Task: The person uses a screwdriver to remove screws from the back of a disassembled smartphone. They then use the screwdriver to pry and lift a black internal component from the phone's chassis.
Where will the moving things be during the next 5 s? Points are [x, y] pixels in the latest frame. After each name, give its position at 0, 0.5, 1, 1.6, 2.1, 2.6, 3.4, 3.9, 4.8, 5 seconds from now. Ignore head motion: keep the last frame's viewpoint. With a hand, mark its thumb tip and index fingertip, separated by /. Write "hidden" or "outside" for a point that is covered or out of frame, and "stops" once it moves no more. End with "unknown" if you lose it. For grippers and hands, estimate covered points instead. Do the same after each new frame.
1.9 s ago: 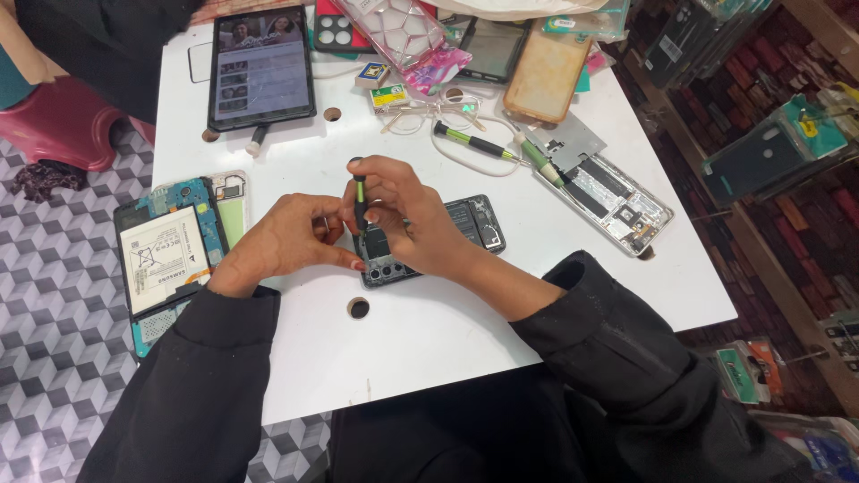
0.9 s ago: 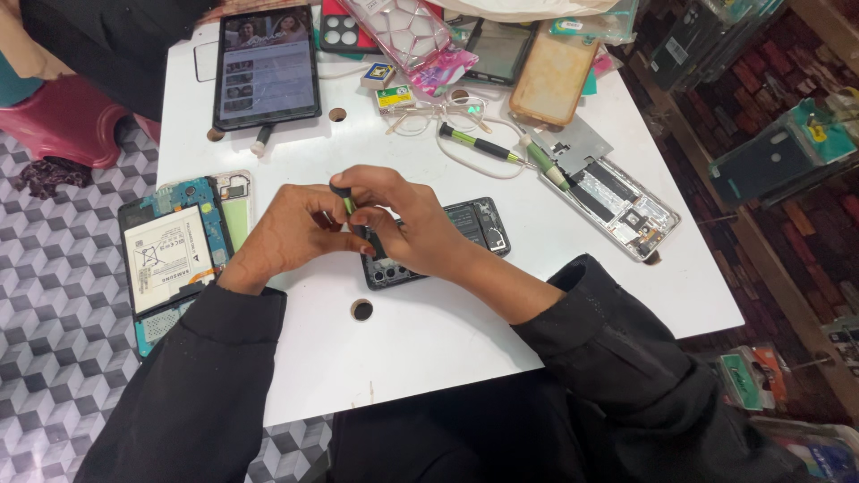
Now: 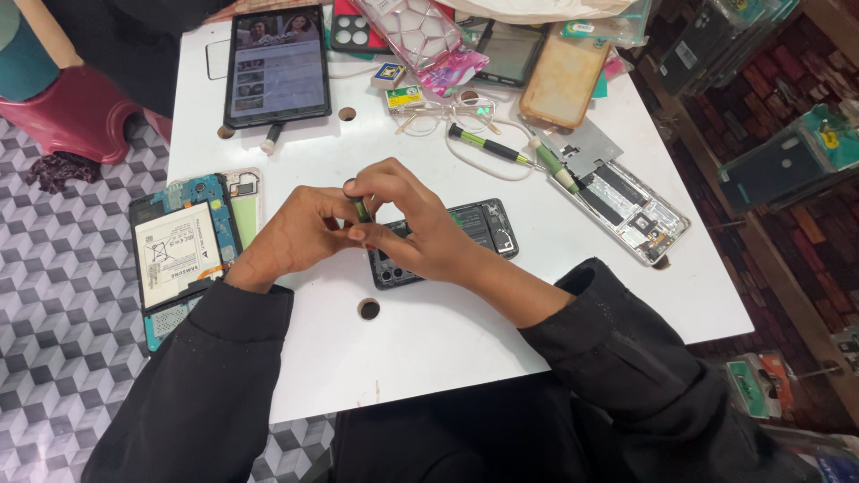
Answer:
black smartphone without back cover: [442, 243] [442, 243] [442, 243] [442, 243] [442, 243] [442, 243] [442, 243] [442, 243] [417, 181] [396, 158]
green and black precision screwdriver: [365, 219] [365, 217] [367, 222] [367, 224] [367, 228] [364, 226] [368, 224] [385, 194] [473, 157] [451, 164]
left hand: [371, 242]/[366, 232] [373, 246]/[370, 235] [378, 251]/[361, 234] [379, 246]/[357, 234] [374, 267]/[361, 224] [376, 275]/[369, 223] [379, 276]/[360, 235] [386, 301]/[380, 215] [283, 148]/[260, 110] [255, 138]/[236, 121]
right hand: [358, 233]/[353, 189] [363, 230]/[352, 185] [371, 219]/[345, 180] [373, 220]/[343, 181] [374, 229]/[346, 191] [355, 239]/[341, 188] [374, 230]/[354, 186] [390, 210]/[386, 143] [432, 188]/[447, 168] [414, 178]/[422, 154]

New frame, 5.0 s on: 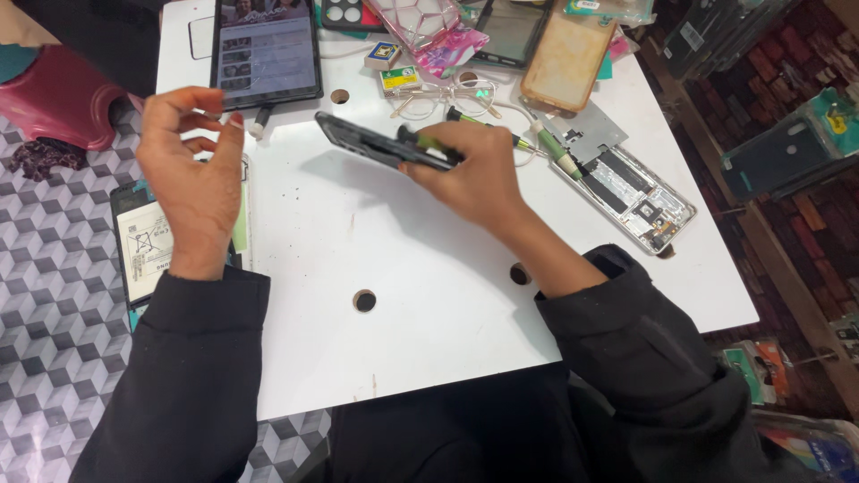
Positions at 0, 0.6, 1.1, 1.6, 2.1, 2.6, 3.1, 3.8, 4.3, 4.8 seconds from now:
black smartphone without back cover: [389, 145] [364, 160] [358, 156] [355, 157] [357, 158] [396, 150] [413, 191] [444, 226] stops
green and black precision screwdriver: [447, 152] [402, 182] [406, 172] [404, 175] [404, 180] [459, 141] [467, 146] [478, 160] [474, 160] [477, 134]
left hand: [240, 122]/[219, 104] [272, 142]/[262, 122] [296, 161]/[278, 134] [301, 164]/[280, 131] [298, 160]/[282, 136] [278, 159]/[291, 147] [284, 161]/[292, 152] [277, 187]/[278, 176] [290, 181]/[294, 176] [284, 182]/[291, 177]
right hand: [407, 166]/[416, 141] [390, 176]/[381, 171] [392, 174]/[383, 158] [387, 176]/[380, 160] [390, 181]/[378, 164] [414, 155]/[424, 135] [436, 175]/[438, 161] [450, 182]/[447, 171] [444, 181]/[452, 170] [484, 91]/[455, 140]

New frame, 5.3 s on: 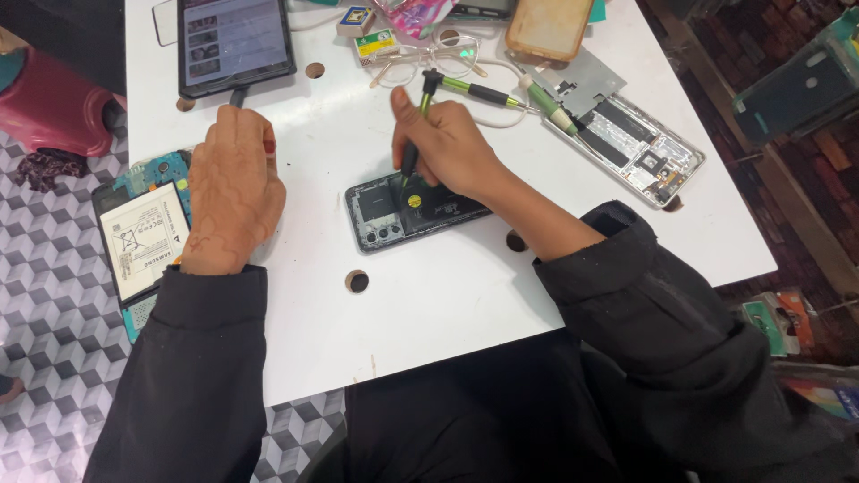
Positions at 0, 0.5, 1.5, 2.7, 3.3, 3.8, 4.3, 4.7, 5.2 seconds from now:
green and black precision screwdriver: [416, 134] [393, 153] [410, 140] [406, 131] [399, 128] [419, 108] [382, 125] [383, 138] [382, 118]
left hand: [261, 159]/[267, 143] [274, 153]/[278, 142] [367, 199]/[374, 203] [356, 186]/[362, 187] [308, 143]/[298, 137] [291, 139]/[287, 141] [322, 154]/[327, 153] [343, 168]/[353, 165] [343, 165]/[362, 175]
right hand: [398, 94]/[407, 169] [361, 153]/[357, 166] [421, 208]/[387, 156] [426, 208]/[384, 135] [388, 201]/[381, 159] [424, 205]/[383, 112] [347, 166]/[345, 141] [352, 175]/[349, 158] [363, 163]/[367, 149]

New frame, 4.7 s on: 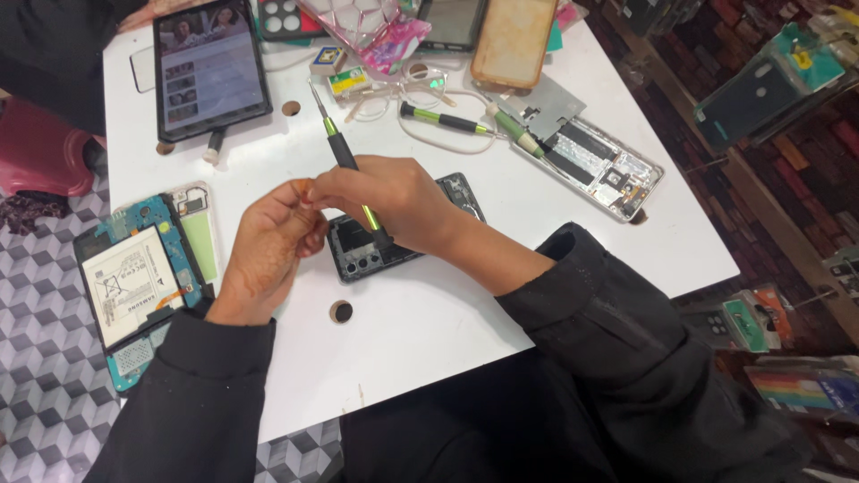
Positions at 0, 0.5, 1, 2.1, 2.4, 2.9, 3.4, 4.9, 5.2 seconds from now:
green and black precision screwdriver: [352, 172] [350, 152] [353, 139] [370, 204] [374, 207] [364, 212] [354, 210] [360, 192] [353, 199]
left hand: [318, 200]/[328, 197] [318, 197]/[337, 205] [310, 199]/[334, 203] [285, 181]/[304, 188] [286, 183]/[305, 189] [286, 184]/[306, 191] [290, 186]/[308, 193] stops
right hand: [324, 209]/[319, 193] [335, 196]/[337, 182] [337, 195]/[341, 173] [379, 236]/[375, 233] [386, 238]/[381, 237] [382, 250]/[373, 241] [390, 251]/[365, 241] [360, 244]/[345, 219] [365, 254]/[349, 232]

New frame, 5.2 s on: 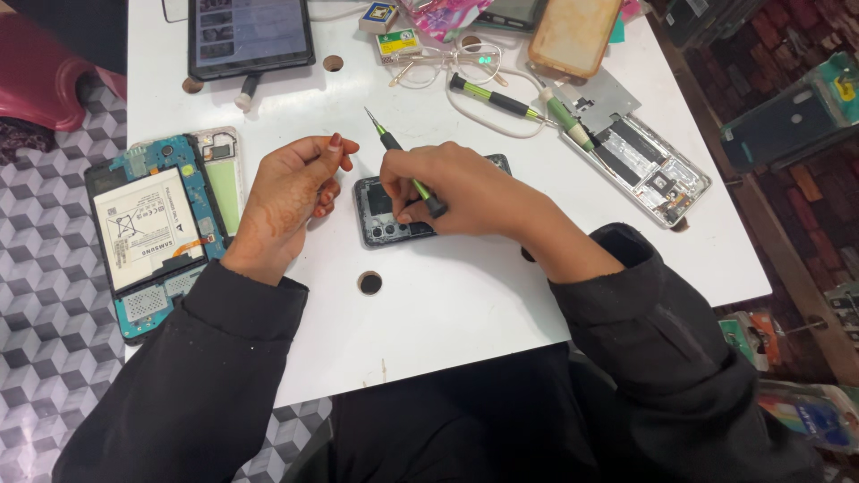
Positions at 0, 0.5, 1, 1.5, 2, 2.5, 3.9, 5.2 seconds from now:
green and black precision screwdriver: [405, 162] [407, 143] [424, 127] [393, 149] [394, 152] [397, 151] [394, 153] [375, 134]
left hand: [342, 140]/[357, 155] [345, 142]/[359, 158] [345, 141]/[360, 158] [323, 124]/[340, 143] [317, 119]/[338, 137] [316, 121]/[339, 138] [176, 18]/outside [353, 195]/[355, 179]
right hand: [407, 221]/[397, 196] [426, 208]/[401, 184] [417, 179]/[411, 150] [371, 194]/[378, 163] [369, 192]/[380, 169] [375, 188]/[380, 169] [367, 156]/[371, 160] [372, 148]/[388, 65]

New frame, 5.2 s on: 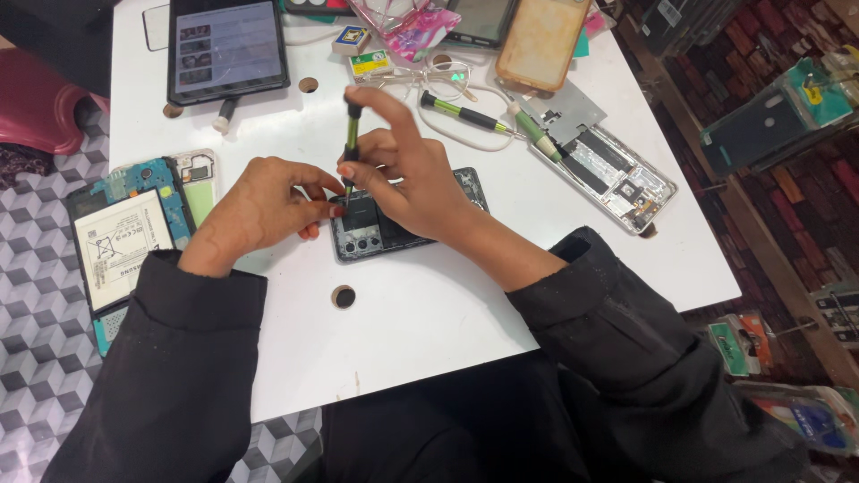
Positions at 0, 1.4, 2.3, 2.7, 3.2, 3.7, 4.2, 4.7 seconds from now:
green and black precision screwdriver: [350, 154] [344, 169] [328, 200] [335, 191] [337, 187] [334, 185] [335, 191] [345, 190]
left hand: [336, 211]/[338, 196] [336, 204]/[335, 198] [332, 212]/[330, 206] [333, 207]/[323, 216] [336, 210]/[316, 217] [335, 214]/[325, 215] [335, 214]/[316, 214] [331, 220]/[335, 213]
right hand: [349, 167]/[360, 89] [341, 195]/[359, 93] [320, 221]/[299, 159] [331, 194]/[326, 144] [337, 200]/[329, 142] [336, 202]/[327, 140] [339, 204]/[328, 149] [347, 189]/[344, 140]

